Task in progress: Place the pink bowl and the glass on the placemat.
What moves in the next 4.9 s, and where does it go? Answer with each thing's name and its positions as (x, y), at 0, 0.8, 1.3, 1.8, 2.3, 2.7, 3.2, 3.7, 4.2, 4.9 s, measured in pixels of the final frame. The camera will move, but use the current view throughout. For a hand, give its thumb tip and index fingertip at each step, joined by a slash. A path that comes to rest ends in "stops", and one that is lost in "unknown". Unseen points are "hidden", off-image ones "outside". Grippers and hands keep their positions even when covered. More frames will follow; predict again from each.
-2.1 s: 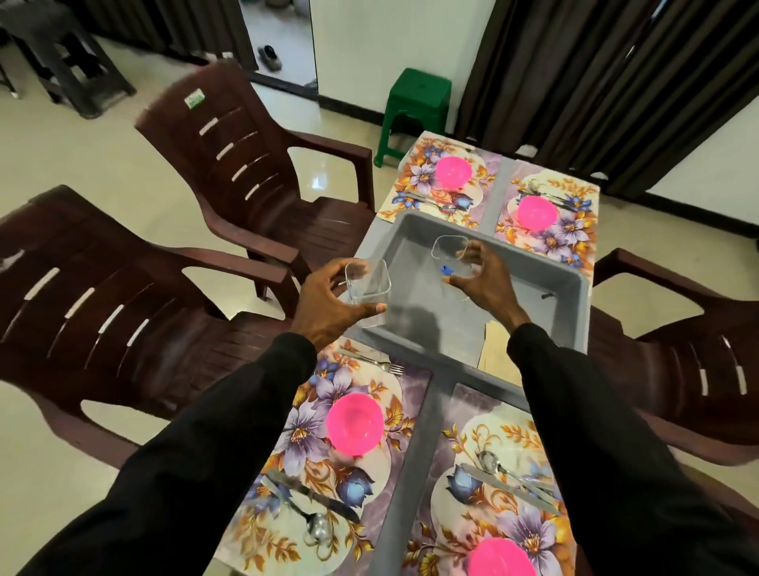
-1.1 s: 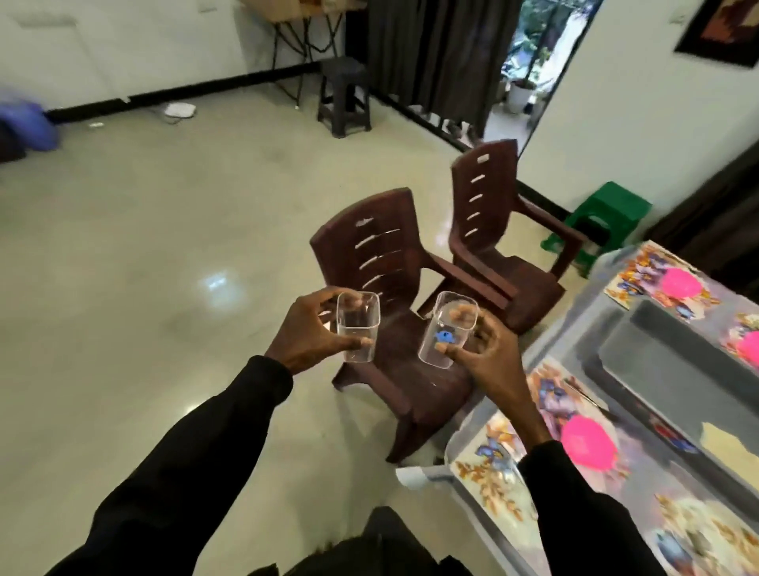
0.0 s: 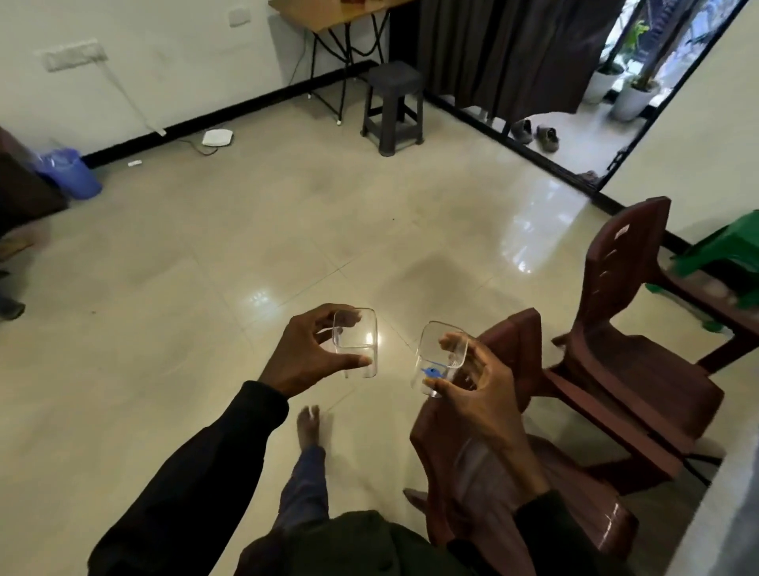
clear square glass: (356, 341) (412, 164) (516, 109) (609, 97) (707, 79) outside outside outside outside outside
clear square glass with blue sticker: (439, 357) (463, 214) (552, 159) (641, 137) (720, 127) outside outside outside outside outside
left hand: (369, 360)/(357, 314) (410, 176)/(421, 153) (514, 121)/(524, 103) (603, 106)/(619, 91) (698, 86)/(722, 76) outside outside outside outside outside
right hand: (424, 380)/(444, 336) (445, 209)/(473, 197) (539, 151)/(566, 144) (633, 119)/(658, 125) (711, 109)/(742, 112) outside outside outside outside outside

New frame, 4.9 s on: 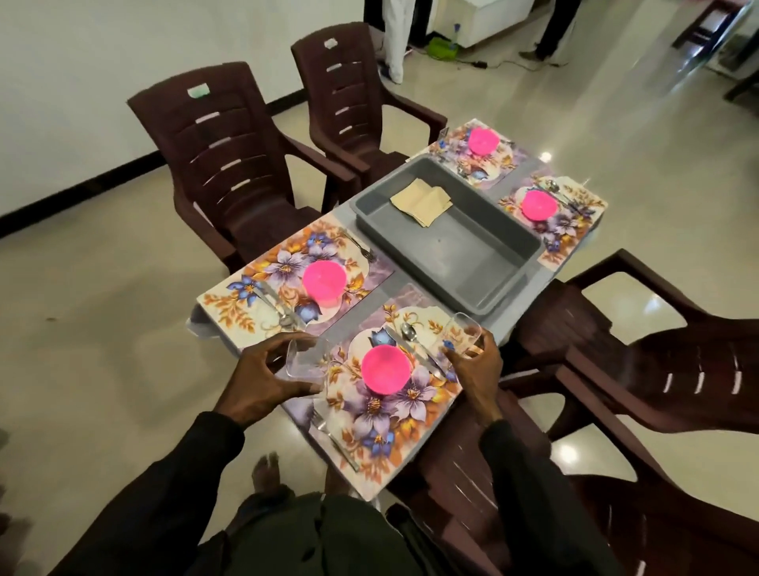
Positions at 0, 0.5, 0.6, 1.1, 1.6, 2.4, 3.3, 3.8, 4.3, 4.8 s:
clear square glass: (306, 363) (285, 348) (285, 348) (278, 342) (237, 327) (236, 295) (254, 297) (250, 291) (250, 298) (250, 298)
clear square glass with blue sticker: (457, 338) (449, 328) (449, 327) (447, 326) stops
left hand: (322, 389)/(314, 344) (302, 365)/(292, 324) (301, 363)/(291, 322) (289, 356)/(282, 316) (227, 345)/(228, 304) (211, 310)/(225, 275) (226, 304)/(244, 275) (218, 293)/(243, 265) (247, 215)/(257, 206) (324, 162)/(330, 162)
right hand: (443, 348)/(465, 332) (436, 337)/(454, 327) (435, 337)/(453, 327) (429, 338)/(456, 323) (405, 316)/(418, 303) (304, 305)/(306, 292) (298, 328)/(310, 316) (286, 324)/(297, 314) (314, 272)/(313, 263) (396, 208)/(391, 203)

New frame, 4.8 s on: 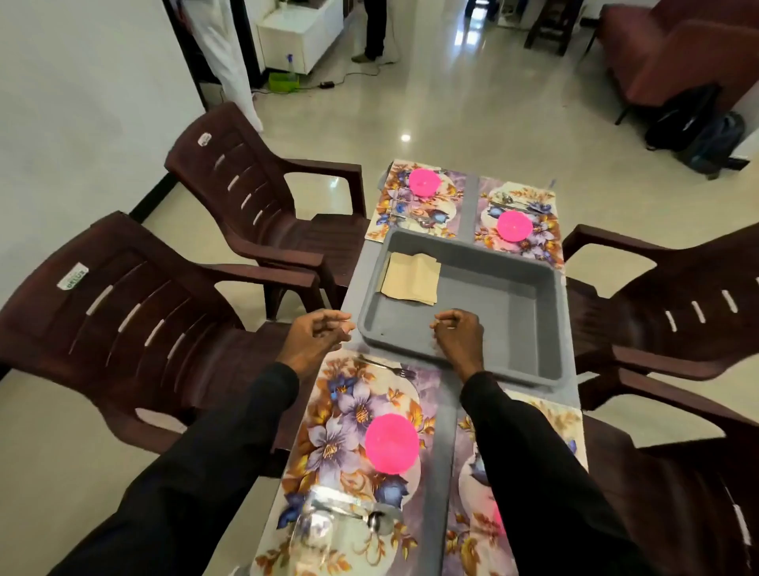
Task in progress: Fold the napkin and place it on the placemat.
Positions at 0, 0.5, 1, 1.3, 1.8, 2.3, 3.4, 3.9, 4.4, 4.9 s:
stack of beige paper napkins: (410, 278) (412, 275) (412, 269) (414, 288) (381, 443) outside outside outside outside outside
left hand: (349, 327)/(349, 319) (336, 329)/(337, 319) (312, 329)/(312, 321) (315, 329)/(321, 325) (329, 449)/(359, 427) outside outside outside outside outside
right hand: (438, 325)/(432, 323) (425, 285)/(442, 289) (410, 276)/(421, 274) (413, 288)/(423, 285) (397, 472)/(406, 454) outside outside outside outside outside

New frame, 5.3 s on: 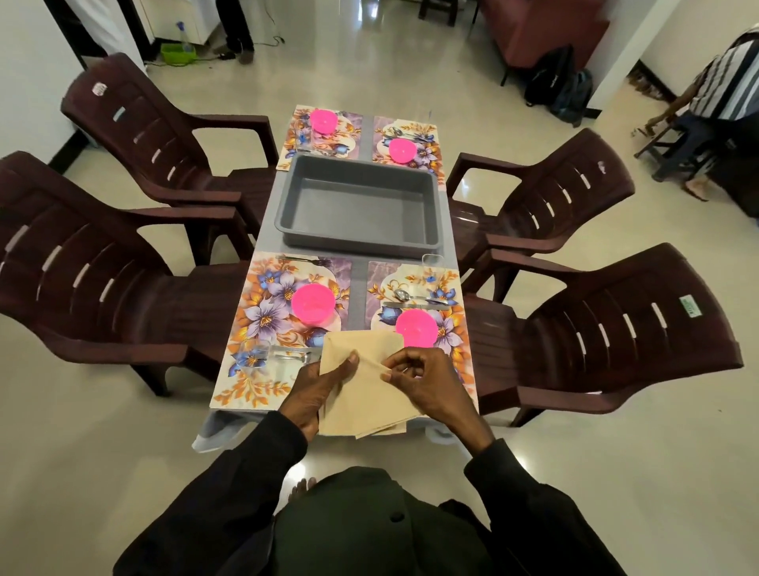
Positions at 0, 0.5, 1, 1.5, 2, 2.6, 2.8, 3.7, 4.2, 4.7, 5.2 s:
stack of beige paper napkins: (358, 385) (353, 400) (329, 372) (346, 347) (399, 302) (401, 288) (389, 298) (390, 294) (381, 307) (381, 305) (384, 301)
beige paper napkin: (382, 380) (377, 398) (431, 396) (461, 360) (477, 314) (453, 280) (438, 283) (436, 279) (430, 285) (428, 283) (435, 276)
left hand: (355, 359)/(357, 361) (351, 376)/(351, 377) (321, 354)/(323, 347) (344, 334)/(339, 326) (395, 298)/(390, 291) (410, 274)/(385, 284) (387, 289)/(376, 289) (399, 277)/(368, 295) (377, 296)/(364, 301) (377, 296)/(364, 298) (381, 286)/(367, 295)
right hand: (384, 373)/(384, 367) (369, 392)/(374, 389) (440, 386)/(437, 378) (468, 347)/(469, 345) (494, 299)/(490, 294) (470, 264)/(464, 262) (450, 267)/(446, 264) (448, 262)/(444, 261) (439, 274)/(434, 269) (443, 284)/(440, 283) (457, 261)/(454, 261)

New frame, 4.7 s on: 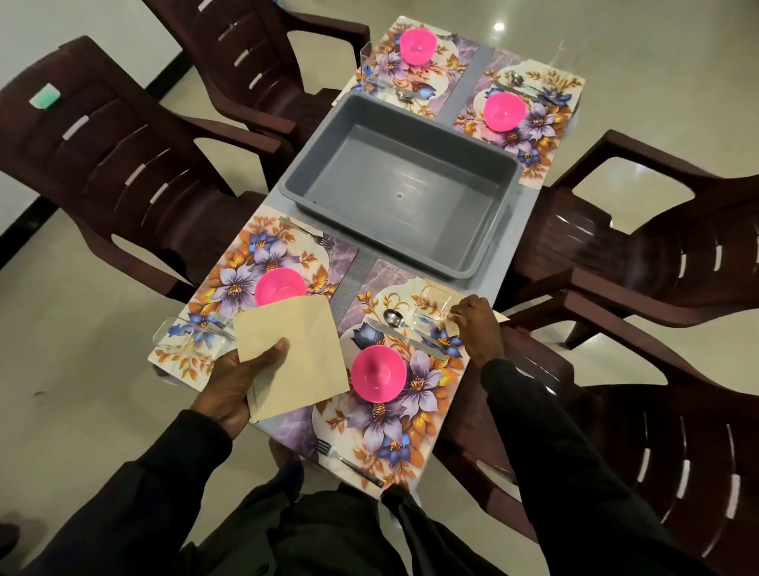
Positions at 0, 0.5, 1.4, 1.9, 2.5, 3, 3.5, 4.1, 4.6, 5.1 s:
stack of beige paper napkins: (293, 355) (293, 354) (186, 350) (50, 360) (64, 331) (40, 272) (20, 231) (1, 239) outside (9, 244)
beige paper napkin: hidden hidden hidden outside outside outside (62, 284) (147, 362) (156, 368) (122, 372)
left hand: (283, 346)/(283, 334) (285, 339)/(287, 332) (153, 362)/(176, 336) (61, 352)/(82, 329) (55, 322)/(89, 308) (31, 262)/(61, 253) (2, 225)/(30, 219) outside/(18, 223) outside/(8, 223) outside/(24, 226)
right hand: (457, 323)/(454, 320) (474, 311)/(470, 308) (223, 325)/(228, 336) (101, 354)/(86, 330) (95, 323)/(95, 303) (59, 267)/(60, 254) (100, 307)/(146, 302) (164, 376)/(177, 376) (172, 385)/(185, 380) (117, 372)/(186, 380)

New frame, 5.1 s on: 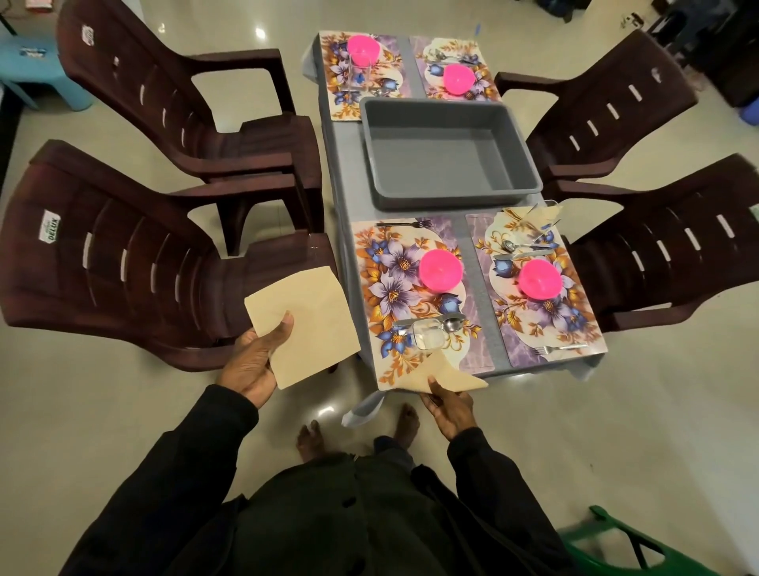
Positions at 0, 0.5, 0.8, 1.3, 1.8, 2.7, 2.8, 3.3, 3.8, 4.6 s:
stack of beige paper napkins: (304, 325) (301, 329) (297, 329) (294, 330) (295, 334) (294, 348) (297, 350) (295, 381) (244, 380) outside
beige paper napkin: (436, 375) (433, 370) (432, 366) (424, 370) (419, 372) (435, 368) (434, 368) (433, 372) (430, 388) hidden
left hand: (291, 320)/(293, 307) (291, 326)/(294, 311) (287, 325)/(287, 313) (283, 326)/(283, 311) (286, 328)/(287, 315) (285, 343)/(286, 325) (286, 345)/(285, 328) (283, 378)/(281, 358) (226, 379)/(233, 357) outside
right hand: (428, 381)/(434, 374) (421, 374)/(433, 369) (416, 368)/(449, 367) (423, 375)/(465, 369) (428, 374)/(445, 368) (426, 400)/(424, 378) (426, 400)/(422, 372) (428, 403)/(426, 374) (344, 364)/(336, 362) outside

